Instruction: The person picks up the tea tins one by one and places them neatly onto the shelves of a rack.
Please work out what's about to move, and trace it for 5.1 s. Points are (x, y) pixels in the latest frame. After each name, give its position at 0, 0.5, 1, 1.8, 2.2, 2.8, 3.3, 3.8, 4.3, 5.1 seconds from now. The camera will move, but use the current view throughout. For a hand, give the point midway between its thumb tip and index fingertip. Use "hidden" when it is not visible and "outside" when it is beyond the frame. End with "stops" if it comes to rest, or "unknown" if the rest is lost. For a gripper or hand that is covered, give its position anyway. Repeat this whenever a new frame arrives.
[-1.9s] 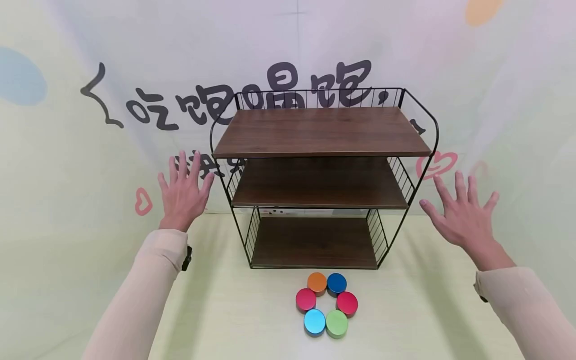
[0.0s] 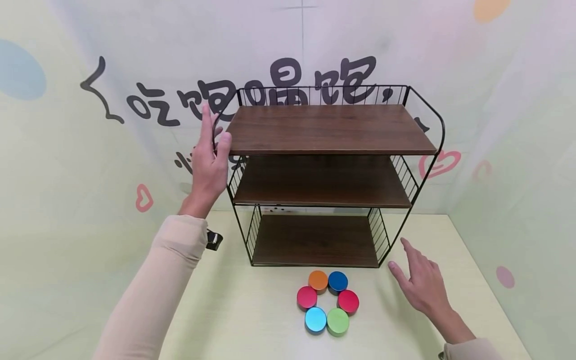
red round tea tin: (348, 303) (348, 303) (348, 303) (348, 303) (348, 302) (349, 302) (354, 300) (355, 293) (358, 289) (361, 277)
left hand: (209, 118) (214, 122) (217, 128) stops
right hand: (388, 250) (364, 268) (349, 282) (338, 302) (339, 303) (341, 303) (344, 302) (347, 295) (348, 290) (352, 279)

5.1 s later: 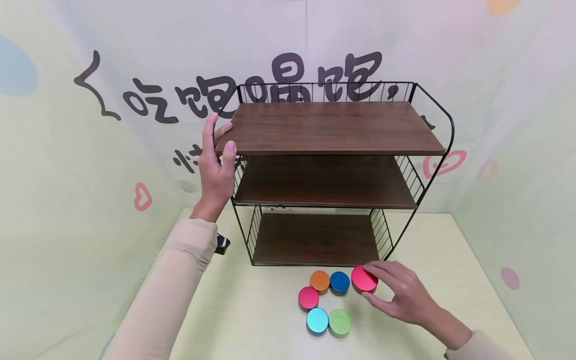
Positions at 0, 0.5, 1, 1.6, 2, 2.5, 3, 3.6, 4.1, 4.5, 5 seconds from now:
red round tea tin: (364, 280) (371, 267) (377, 249) (389, 227) (394, 211) (405, 186) (419, 160) (430, 132) stops
right hand: (354, 281) (362, 270) (368, 252) (381, 231) (386, 214) (398, 190) (415, 163) (426, 131) (424, 125) stops

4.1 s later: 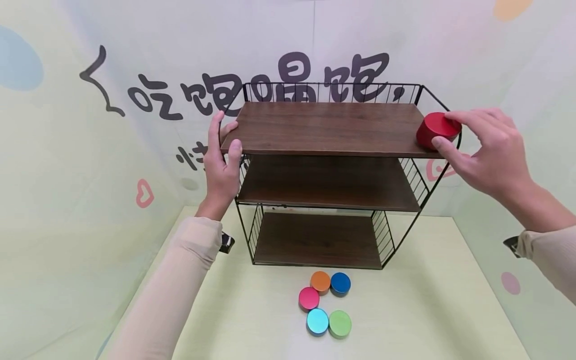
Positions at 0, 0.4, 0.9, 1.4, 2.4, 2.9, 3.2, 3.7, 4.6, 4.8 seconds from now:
right hand: (431, 128) (432, 128) (434, 127) (445, 144) (419, 205) (400, 231) (377, 253) (353, 284) (330, 318) (327, 323)

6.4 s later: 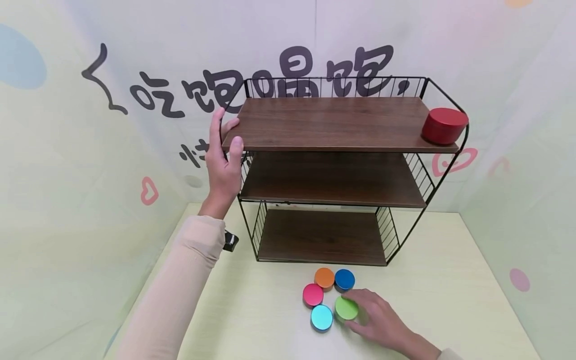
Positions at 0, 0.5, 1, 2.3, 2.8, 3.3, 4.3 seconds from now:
green round tea tin: (347, 309) (349, 288) (357, 268) (373, 200) (383, 174) (397, 142) (400, 123)
right hand: (335, 308) (338, 289) (346, 268) (363, 201) (374, 174) (387, 143) (389, 123)

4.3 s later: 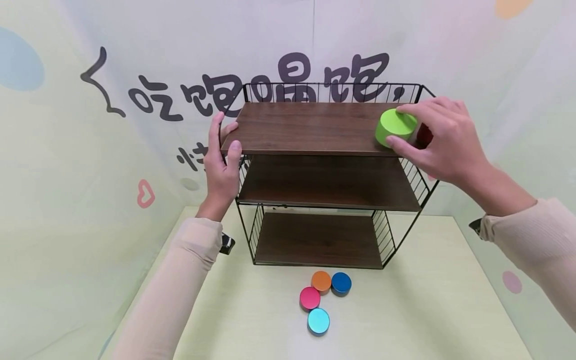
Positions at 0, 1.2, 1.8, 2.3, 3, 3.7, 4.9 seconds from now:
right hand: (385, 128) (386, 127) (397, 141) (397, 169) (370, 216) (347, 248) (333, 282)

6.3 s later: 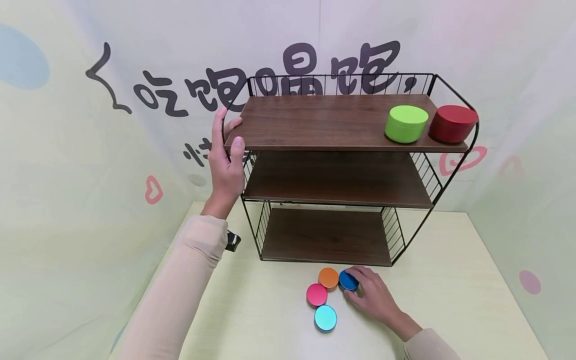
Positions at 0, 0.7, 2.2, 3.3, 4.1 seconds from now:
dark blue round tea tin: (348, 280) (348, 281) (334, 266) (335, 217) (344, 166)
right hand: (337, 282) (337, 282) (324, 267) (331, 220) (340, 166)

